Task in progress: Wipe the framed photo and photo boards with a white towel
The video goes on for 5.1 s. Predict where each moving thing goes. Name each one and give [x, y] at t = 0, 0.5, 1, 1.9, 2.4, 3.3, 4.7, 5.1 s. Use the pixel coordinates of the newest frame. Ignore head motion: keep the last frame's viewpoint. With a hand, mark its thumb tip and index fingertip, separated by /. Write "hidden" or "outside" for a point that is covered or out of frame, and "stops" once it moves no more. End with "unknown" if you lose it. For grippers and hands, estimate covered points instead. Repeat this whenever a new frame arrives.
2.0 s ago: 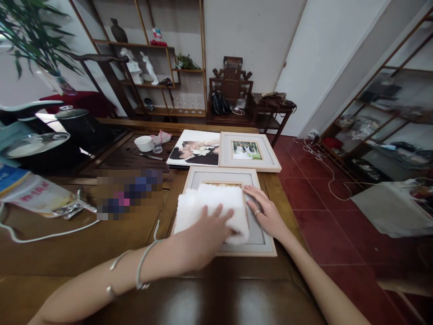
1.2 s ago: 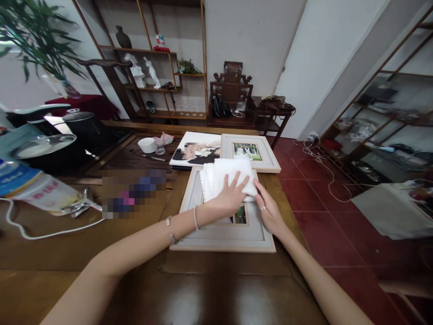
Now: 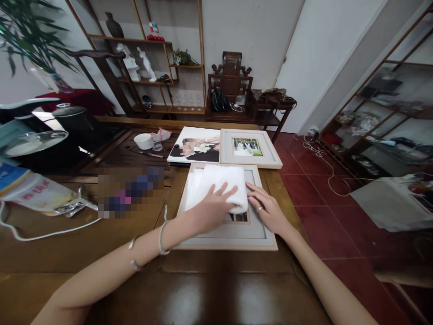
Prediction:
folded white towel: [216, 190] [215, 212] [202, 181] [199, 172] [201, 230] [219, 168] [178, 212] [189, 171]
left hand: [219, 213]/[239, 208] [224, 241]/[240, 232] [208, 198]/[222, 193] [198, 185]/[216, 183] [177, 254]/[208, 260] [223, 185]/[238, 180] [185, 240]/[203, 231] [193, 187]/[206, 181]
right hand: [251, 199]/[243, 197] [253, 198]/[244, 186] stops

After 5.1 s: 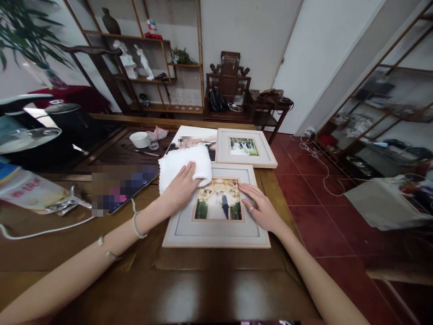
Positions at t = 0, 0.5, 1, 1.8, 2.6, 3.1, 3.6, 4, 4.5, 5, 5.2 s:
folded white towel: [185, 169] [184, 224] [200, 173] [212, 172] [216, 215] [182, 202] [191, 174] [187, 217] [191, 172] [190, 217] [193, 186]
left hand: [189, 185]/[201, 179] [193, 253]/[209, 240] [207, 191]/[217, 186] [222, 192]/[235, 184] [225, 252]/[234, 243] [183, 232]/[201, 224] [201, 189]/[207, 189] [194, 251]/[210, 233] [195, 189]/[206, 184] [187, 253]/[213, 235] [192, 205]/[215, 194]

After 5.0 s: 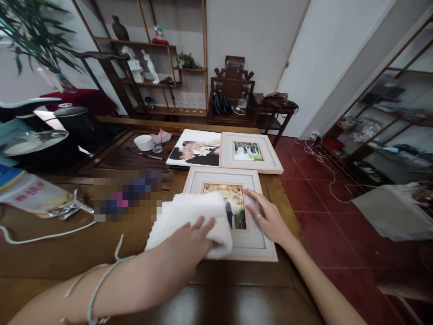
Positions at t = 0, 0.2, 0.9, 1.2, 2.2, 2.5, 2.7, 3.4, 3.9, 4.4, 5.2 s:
folded white towel: [192, 226] [196, 192] [202, 240] [204, 189] [208, 190] [206, 191] [201, 225] [231, 174] [185, 175] [182, 234] [189, 215]
left hand: [188, 264]/[216, 245] [194, 213]/[218, 202] [194, 284]/[226, 265] [201, 210]/[223, 202] [209, 209]/[227, 203] [210, 211]/[226, 207] [201, 257]/[227, 247] [235, 191]/[250, 186] [191, 192]/[205, 191] [183, 274]/[211, 262] [195, 247]/[214, 241]
right hand: [250, 206]/[245, 190] [250, 206]/[245, 190] [250, 206]/[245, 190] [250, 206]/[245, 190] [250, 206]/[245, 190] [250, 206]/[245, 190] [250, 206]/[245, 190] [253, 203]/[259, 180] [250, 206]/[243, 191] stops

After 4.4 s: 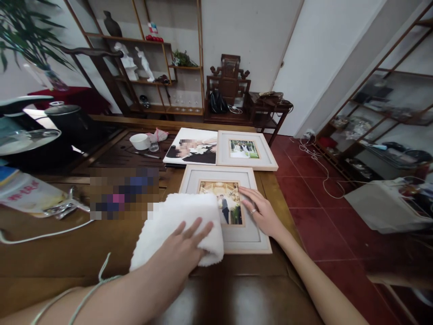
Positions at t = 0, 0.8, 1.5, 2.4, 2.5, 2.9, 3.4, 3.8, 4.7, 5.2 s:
folded white towel: [180, 229] [187, 211] [224, 186] [221, 186] [221, 188] [211, 231] [214, 159] [211, 187] [204, 178] [204, 215]
left hand: [181, 267]/[209, 255] [193, 241]/[211, 235] [233, 210]/[242, 204] [223, 205]/[239, 201] [225, 209]/[238, 205] [210, 261]/[232, 255] [216, 184]/[227, 182] [208, 209]/[229, 203] [203, 195]/[223, 191] [193, 240]/[225, 234]
right hand: [245, 201]/[237, 189] [248, 199]/[239, 188] [253, 195]/[251, 178] [252, 196]/[248, 181] [251, 196]/[247, 181] [246, 201]/[237, 189] stops

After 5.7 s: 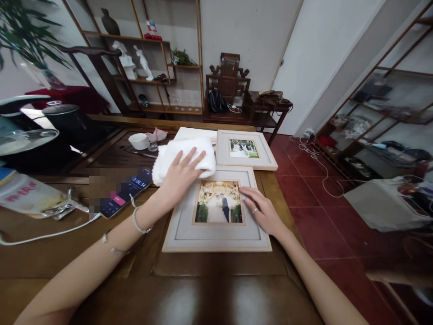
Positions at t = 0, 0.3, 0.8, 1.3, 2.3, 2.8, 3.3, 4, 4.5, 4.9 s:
folded white towel: [184, 161] [186, 179] [193, 193] [218, 175] [169, 206] [194, 219] [206, 220] [199, 180] [199, 233] [212, 171]
left hand: [191, 174]/[206, 175] [191, 194]/[207, 193] [195, 216]/[215, 208] [214, 192]/[237, 188] [168, 234]/[194, 225] [194, 255]/[221, 241] [218, 251]/[230, 243] [205, 196]/[220, 189] [195, 276]/[225, 253] [211, 193]/[228, 185]

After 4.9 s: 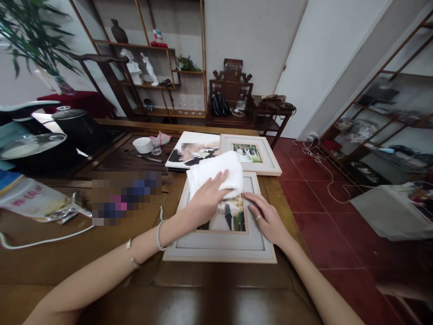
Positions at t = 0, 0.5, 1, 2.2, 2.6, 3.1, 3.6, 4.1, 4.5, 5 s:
folded white towel: [215, 176] [212, 231] [225, 175] [213, 202] [216, 191] [216, 229] [212, 183] [212, 238] [207, 179] [199, 252]
left hand: [214, 198]/[232, 191] [216, 270]/[237, 251] [226, 194]/[246, 184] [214, 224]/[236, 221] [216, 214]/[238, 211] [214, 260]/[240, 255] [215, 203]/[227, 204] [204, 267]/[235, 268] [211, 195]/[221, 196] [182, 301]/[215, 286]
right hand: [252, 206]/[244, 196] [252, 206]/[243, 196] [255, 204]/[252, 187] [252, 206]/[247, 191] [251, 206]/[244, 200] [252, 206]/[245, 196] stops

